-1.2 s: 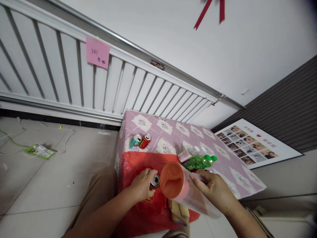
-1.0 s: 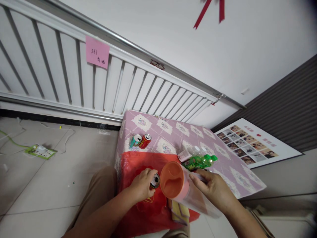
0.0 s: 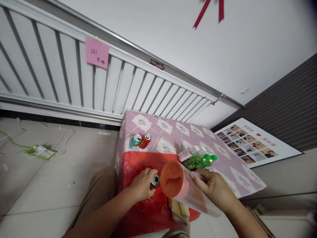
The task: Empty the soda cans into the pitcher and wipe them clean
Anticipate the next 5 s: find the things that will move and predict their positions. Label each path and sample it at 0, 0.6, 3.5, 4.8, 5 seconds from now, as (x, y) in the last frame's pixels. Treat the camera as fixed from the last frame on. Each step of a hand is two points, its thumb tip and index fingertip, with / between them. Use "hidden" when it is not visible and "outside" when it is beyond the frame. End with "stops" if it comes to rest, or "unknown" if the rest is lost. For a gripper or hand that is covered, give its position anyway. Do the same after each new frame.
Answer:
clear plastic pitcher with orange lid: (191, 189) (191, 189) hidden (166, 151) (166, 151)
yellow cloth with lilac trim: (180, 211) (180, 211) (180, 211) (173, 179) (165, 177)

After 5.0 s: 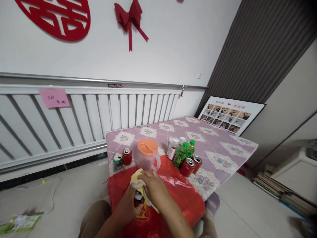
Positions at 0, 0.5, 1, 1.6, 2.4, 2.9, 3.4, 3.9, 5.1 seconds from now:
yellow cloth with lilac trim: (140, 184) (151, 202) (147, 213) (147, 214) (150, 204) (148, 195) (149, 199) (150, 205) (148, 206)
left hand: (139, 205)/(142, 184) (138, 205)/(141, 184) (138, 204)/(141, 184) (137, 204)/(140, 185) (139, 204)/(142, 185) (140, 204)/(143, 185) (140, 203)/(141, 184) (139, 206)/(141, 183) (136, 202)/(134, 180)
right hand: (146, 184)/(137, 179) (153, 191)/(151, 177) (148, 207)/(149, 187) (149, 205)/(147, 188) (151, 196)/(149, 180) (148, 208)/(146, 178) (152, 201)/(147, 179) (150, 200)/(144, 181) (148, 199)/(142, 184)

